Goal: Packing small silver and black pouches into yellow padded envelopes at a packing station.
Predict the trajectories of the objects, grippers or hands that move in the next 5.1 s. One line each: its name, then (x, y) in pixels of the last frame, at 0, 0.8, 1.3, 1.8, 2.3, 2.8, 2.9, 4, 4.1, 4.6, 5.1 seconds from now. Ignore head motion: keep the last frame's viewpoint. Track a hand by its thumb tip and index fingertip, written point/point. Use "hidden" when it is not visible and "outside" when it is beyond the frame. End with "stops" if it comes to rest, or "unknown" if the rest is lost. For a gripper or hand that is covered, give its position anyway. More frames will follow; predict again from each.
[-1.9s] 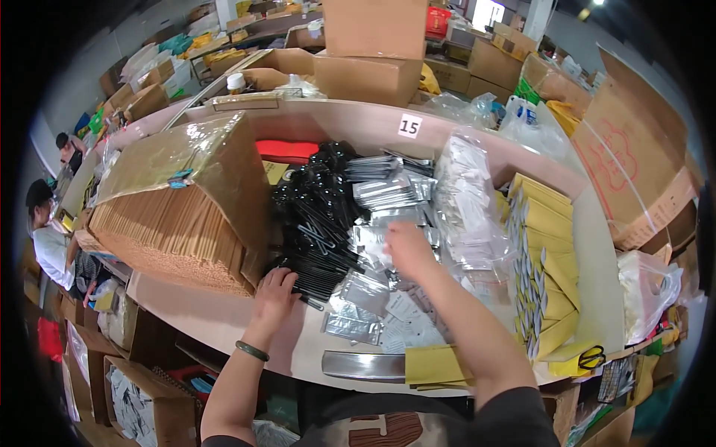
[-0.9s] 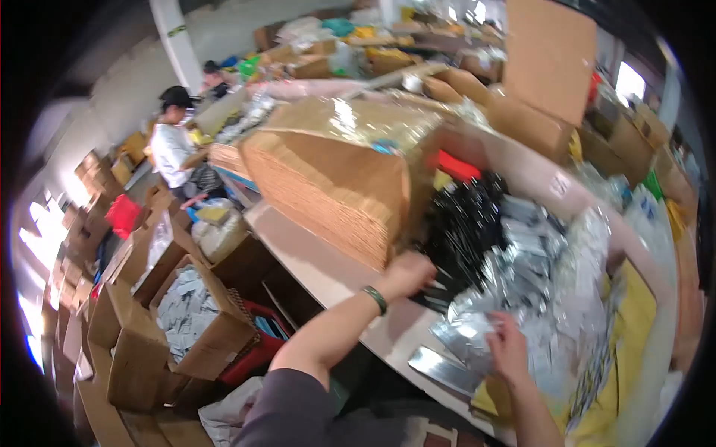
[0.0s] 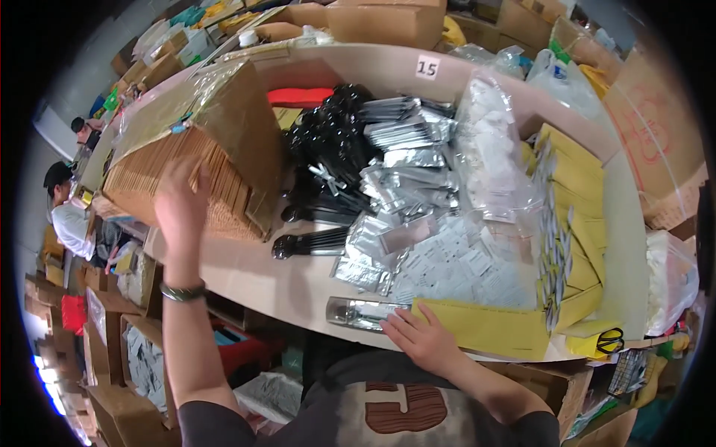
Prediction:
metal scoop tray: (364, 314) (364, 314) (360, 320) (361, 322) (474, 367) (407, 314) (385, 325) (364, 319) stops
yellow padded envelope: (481, 329) (475, 324) (464, 334) (473, 335) (482, 333) (594, 257) (594, 257) hidden hidden hidden hidden
yellow padded envelope: hidden hidden hidden hidden hidden (491, 339) (484, 333) (476, 328) stops
stack of filled yellow envelopes: (571, 223) (571, 223) (571, 223) (571, 223) (571, 223) (571, 223) (571, 223) (571, 223) (571, 223) (571, 223) (557, 231)
paper-wrapped chopsticks: hidden (292, 268) (359, 307) hidden hidden hidden hidden hidden hidden hidden hidden
silver foil pouch: (407, 234) (407, 234) (407, 234) (407, 234) (407, 234) (407, 234) (407, 234) (407, 234) (381, 249) (359, 316) (376, 318)
small white sachet: hidden hidden hidden hidden hidden hidden hidden (411, 256) (401, 246) hidden hidden
left hand: (204, 166)/(194, 159) (263, 293)/(265, 295) (344, 305)/(327, 296) (346, 324)/(350, 311) (426, 385)/(442, 355) (368, 337)/(373, 304) (353, 343)/(362, 307) (290, 276)/(287, 258) (299, 279)/(300, 267) (298, 246)/(297, 239) (291, 245)/(296, 238)
right hand: (400, 341)/(386, 328) (411, 344)/(390, 328) (397, 349)/(391, 320) (394, 339)/(386, 328) (433, 349)/(438, 330) (433, 323)/(440, 325) (413, 322)/(421, 324) (428, 253)/(431, 246) (400, 260)/(401, 252) (372, 325)/(365, 312) (602, 268)/(602, 269)

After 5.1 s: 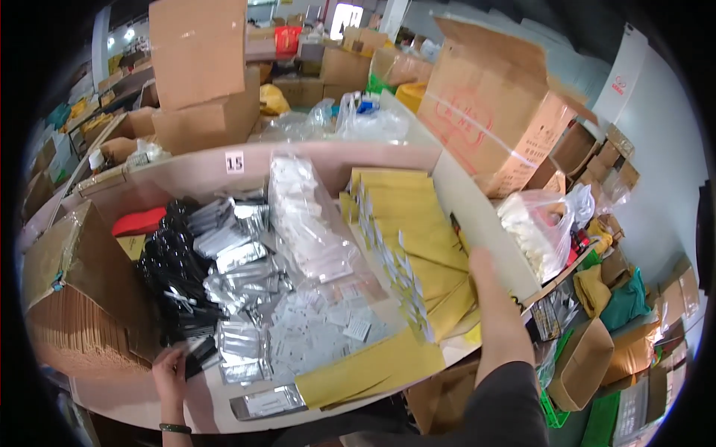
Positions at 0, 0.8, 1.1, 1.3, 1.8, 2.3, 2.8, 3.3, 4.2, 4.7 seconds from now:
metal scoop tray: (267, 402) (267, 402) (267, 402) (267, 402) (267, 402) (267, 402) (267, 402) (255, 392) (371, 394) (289, 394)
yellow padded envelope: (367, 369) (367, 369) (367, 369) (367, 369) (367, 369) (367, 369) (361, 368) (360, 373) (372, 365) (439, 280)
stack of filled yellow envelopes: (412, 246) (395, 227) (406, 231) stops
black plastic spoon: (196, 348) (252, 402) (261, 390) (264, 401) (265, 397) (265, 397) (265, 397) (265, 394) hidden hidden
left hand: (180, 358)/(181, 350) (242, 414)/(240, 401) (248, 407)/(247, 393) (246, 415)/(248, 399) (143, 354)/(140, 349) (72, 322)/(73, 320) (215, 409)/(213, 407) (263, 388)/(245, 381) (333, 434)/(335, 408) (276, 425)/(259, 401)
right hand: (472, 253)/(474, 252) (417, 250)/(405, 205) (445, 278)/(432, 234) (372, 341)/(364, 307) (303, 403)/(283, 397) (302, 400)/(285, 392) (308, 401)/(285, 392) (306, 404)/(291, 383) (341, 403)/(333, 382) (315, 390)/(327, 386)

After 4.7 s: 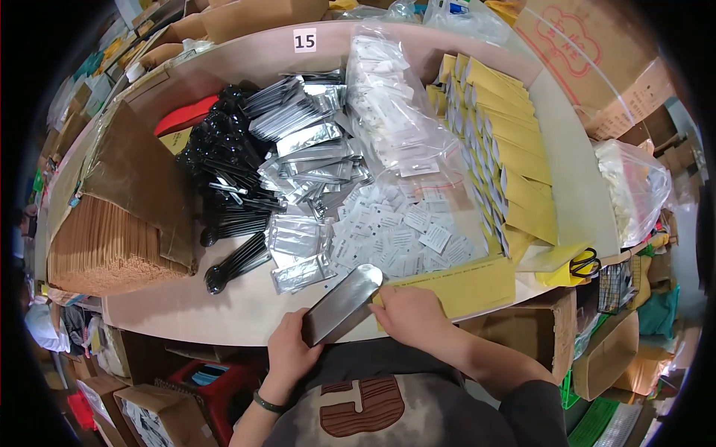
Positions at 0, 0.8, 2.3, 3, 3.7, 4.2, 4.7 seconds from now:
metal scoop tray: (342, 305) (322, 319) stops
yellow padded envelope: (453, 293) (437, 299) stops
small white sachet: hidden (418, 218) (360, 193) (363, 199) (334, 214) hidden hidden
left hand: (321, 340)/(308, 311) (343, 296)/(343, 249) (285, 185)/(279, 146) (312, 155)/(313, 131) (246, 273)/(240, 261) (237, 168)/(252, 140) (230, 195)/(234, 182)
right hand: (374, 307)/(388, 303) (426, 230)/(437, 215) (364, 210)/(369, 207) (368, 208)/(372, 208) (339, 213)/(342, 206) (316, 219)/(315, 215) (344, 200)/(342, 195)

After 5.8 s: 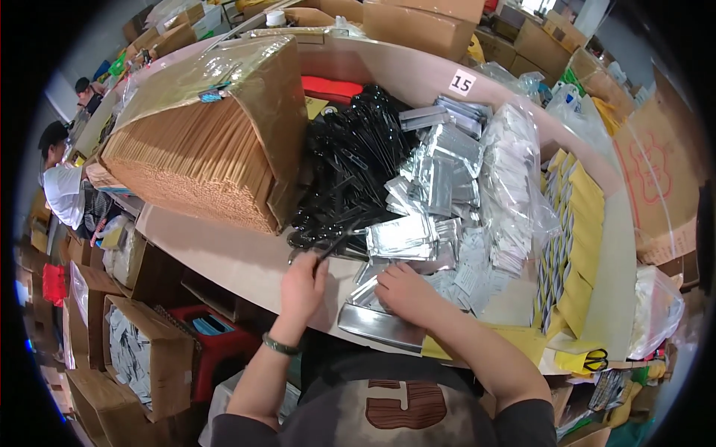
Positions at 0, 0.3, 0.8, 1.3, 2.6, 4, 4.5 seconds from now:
metal scoop tray: (380, 329) (380, 329) (380, 329) (380, 329) (380, 329) (481, 378) (394, 335)
yellow padded envelope: (481, 344) (481, 344) (481, 344) (481, 344) (487, 343) (495, 341) (573, 310)
black plastic spoon: (332, 246) (342, 272) (370, 305) (394, 327) (394, 327) hidden hidden
silver foil pouch: (369, 288) (366, 290) (377, 329) (423, 329) (423, 329) hidden hidden
left hand: (323, 264)/(317, 264) (336, 286)/(332, 284) (341, 312)/(342, 307) (288, 232)/(283, 228) (312, 316)/(319, 312) (425, 392)/(444, 368) (351, 350)/(365, 316)
right hand: (384, 298)/(383, 294) (385, 293)/(381, 288) (393, 330)/(390, 316) (398, 346)/(391, 330) (426, 355)/(414, 339) (439, 355)/(446, 337) (434, 332)/(439, 336)

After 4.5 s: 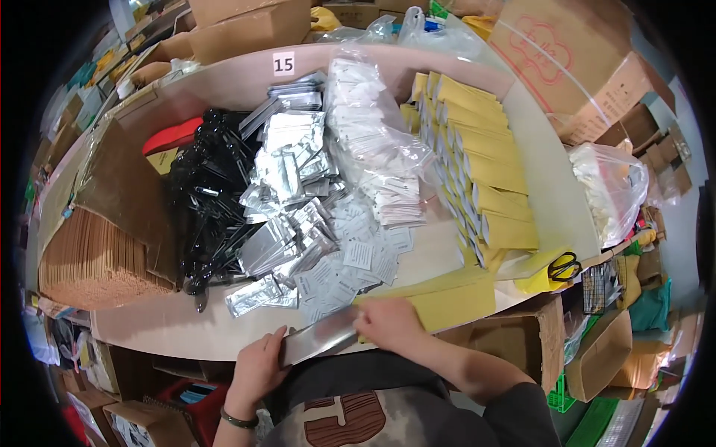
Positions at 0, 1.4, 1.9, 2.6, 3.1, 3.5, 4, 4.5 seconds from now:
metal scoop tray: (321, 337) (298, 337) stops
yellow padded envelope: (431, 305) (417, 305) (417, 305) (417, 305) (417, 305) (417, 305) (418, 302) (410, 310)
black plastic spoon: hidden hidden hidden (239, 294) (306, 327) (306, 336) stops
paper-wrapped chopsticks: hidden hidden hidden hidden hidden hidden (242, 344) (298, 319)
silver foil pouch: hidden hidden (327, 188) (298, 337) (308, 330) (308, 330) (308, 330) (313, 333)
left hand: (292, 367)/(286, 331) (224, 279)/(214, 263) (226, 267)/(217, 252) (238, 315)/(237, 308) (283, 337)/(285, 316) (116, 240)/(115, 255) (218, 349)/(222, 349) (280, 325)/(265, 320)
right hand: (361, 318)/(369, 320) (292, 273)/(288, 266) (326, 191)/(328, 183) (313, 334)/(301, 323) (339, 348)/(316, 337) (339, 352)/(321, 343) (356, 344)/(332, 336) (350, 347)/(341, 325)

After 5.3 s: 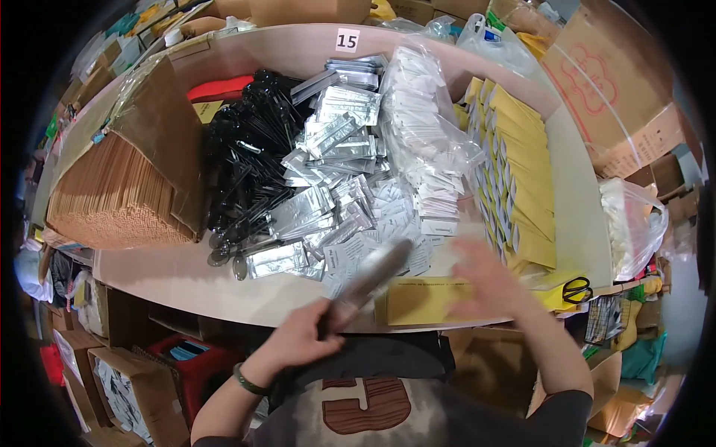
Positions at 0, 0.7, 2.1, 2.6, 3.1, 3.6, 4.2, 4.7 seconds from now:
metal scoop tray: (366, 286) (361, 285) (318, 309) stops
yellow padded envelope: (442, 302) (452, 299) (419, 310) (431, 309) stops
black plastic spoon: hidden hidden hidden hidden (242, 239) (246, 257) (319, 313) (330, 305)
silver foil pouch: hidden hidden hidden hidden (316, 213) (342, 209) (323, 303) (330, 299)
left hand: (339, 343)/(334, 318) (324, 321)/(318, 284) (301, 323)/(294, 295) (244, 247)/(245, 240) (229, 244)/(228, 239) (237, 282)/(243, 277) (311, 311)/(300, 308) (155, 172)/(148, 180)
right hand: (453, 297)/(454, 276) (391, 296)/(402, 299) (427, 268)/(429, 267) (319, 230)/(316, 229) (334, 227)/(334, 222) (367, 226)/(370, 218) (349, 334)/(339, 317) (360, 328)/(350, 314)

